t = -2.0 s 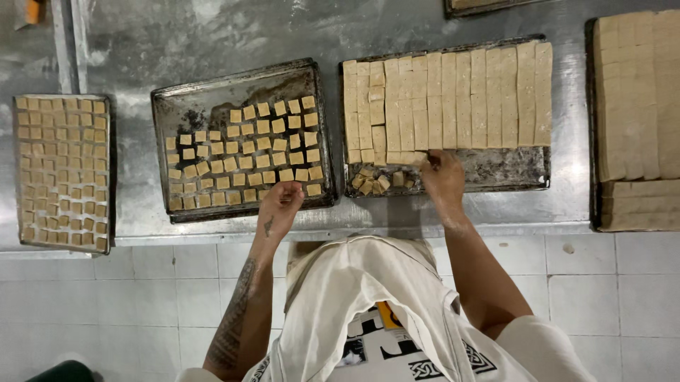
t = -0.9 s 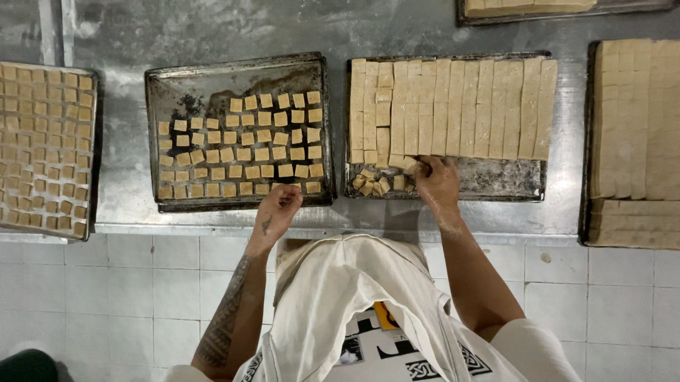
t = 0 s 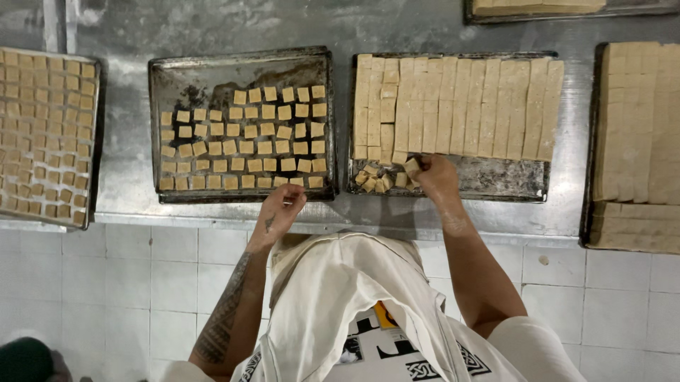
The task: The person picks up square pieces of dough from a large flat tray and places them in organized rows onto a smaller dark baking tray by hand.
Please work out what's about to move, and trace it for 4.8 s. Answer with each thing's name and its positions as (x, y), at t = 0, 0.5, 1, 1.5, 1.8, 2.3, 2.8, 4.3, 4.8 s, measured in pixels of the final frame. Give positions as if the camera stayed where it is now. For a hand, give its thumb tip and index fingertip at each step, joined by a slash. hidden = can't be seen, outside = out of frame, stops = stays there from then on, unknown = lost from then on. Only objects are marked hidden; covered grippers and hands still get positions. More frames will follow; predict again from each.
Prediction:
strip of dough squares: (412, 168) (431, 157) (291, 77) (233, 80) (240, 76) (232, 72) stops
left hand: (303, 196)/(302, 191) (275, 195)/(273, 187) (229, 124)/(227, 121) (243, 98)/(237, 80) (242, 88)/(245, 80) (234, 81)/(233, 81) (259, 106)/(262, 89) (217, 97)/(218, 89) (224, 113)/(224, 93)
right hand: (410, 173)/(420, 163) (433, 161)/(444, 152) (296, 83)/(305, 69) (249, 87)/(249, 80) (257, 82)/(253, 68) (261, 75)/(271, 74) (281, 103)/(275, 81) (243, 89)/(243, 86) (235, 99)/(236, 87)

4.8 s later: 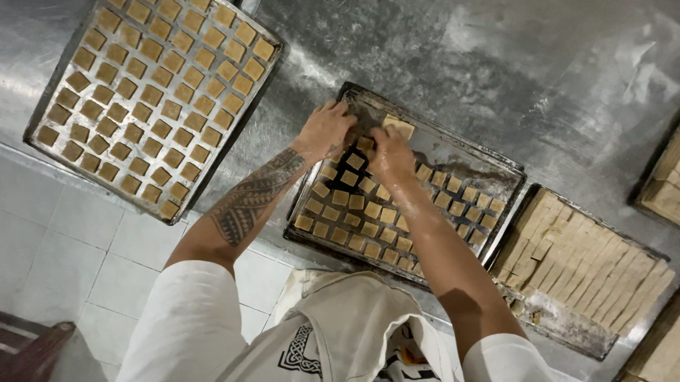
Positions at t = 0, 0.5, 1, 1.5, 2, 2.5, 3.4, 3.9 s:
strip of dough squares: (398, 127) (391, 136) (394, 135) (399, 142) (399, 142) (399, 142) (376, 136) (383, 131)
square dough piece: hidden hidden hidden (401, 121) (471, 184) (471, 178) stops
square dough piece: hidden hidden hidden (514, 178) (487, 193) (485, 186) stops
left hand: (339, 141)/(351, 123) (376, 131)/(384, 121) (378, 137)/(380, 125) (403, 129)/(396, 123) (462, 181)/(465, 165) (446, 173)/(450, 149) (359, 129)/(366, 116) (356, 127)/(365, 111)
right hand: (369, 146)/(375, 133) (403, 140)/(403, 131) (406, 132)/(409, 128) (507, 173)/(511, 174) (488, 191)/(489, 180) (487, 186)/(494, 174) (385, 138)/(389, 125) (393, 134)/(388, 121)

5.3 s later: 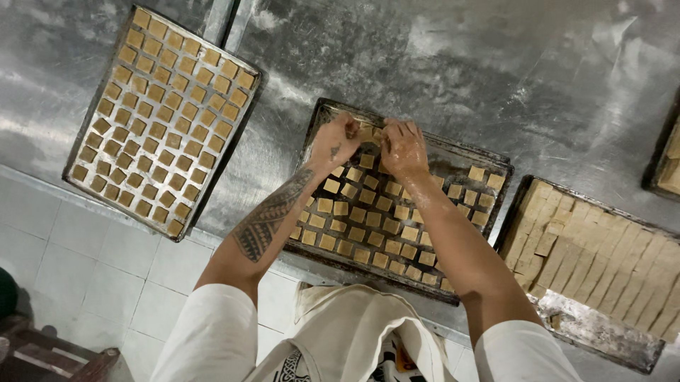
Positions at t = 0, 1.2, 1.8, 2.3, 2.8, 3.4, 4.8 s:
left hand: (358, 134)/(351, 128) (433, 164)/(442, 152) (372, 144)/(367, 133) (361, 139)/(360, 132) (398, 147)/(403, 143) (373, 142)/(373, 127) (366, 137)/(372, 114)
right hand: (387, 142)/(386, 133) (461, 176)/(467, 164) (403, 161)/(409, 151) (387, 148)/(390, 142) (432, 162)/(435, 155) (413, 157)/(419, 148) (480, 185)/(492, 178)

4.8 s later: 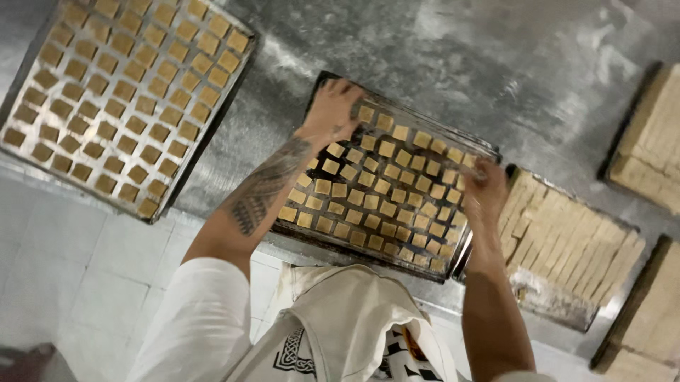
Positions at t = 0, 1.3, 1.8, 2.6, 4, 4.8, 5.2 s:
square dough piece: hidden hidden (512, 263) (401, 143) (385, 123) (377, 130) (378, 118)
square dough piece: hidden hidden (511, 262) (393, 142) (376, 123) (336, 129) (316, 140)
left hand: (357, 117)/(365, 94) (415, 246)/(409, 235) (429, 243)/(422, 231) (399, 146)/(396, 126) (387, 125)/(384, 114) (340, 134)/(339, 120) (317, 144)/(319, 132)
right hand: (462, 174)/(472, 168) (494, 252)/(498, 254) (499, 251)/(512, 251) (401, 141)/(411, 131) (385, 123)/(390, 125) (384, 122)/(385, 124) (378, 120)/(384, 106)

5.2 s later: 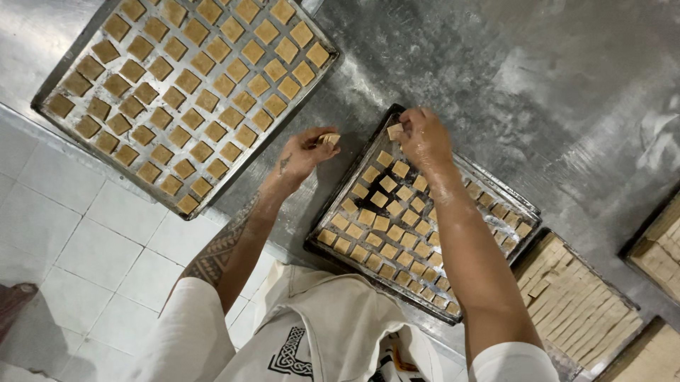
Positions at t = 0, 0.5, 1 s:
right hand: (394, 133)/(404, 120) (399, 128)/(405, 124) (419, 147)/(426, 140)

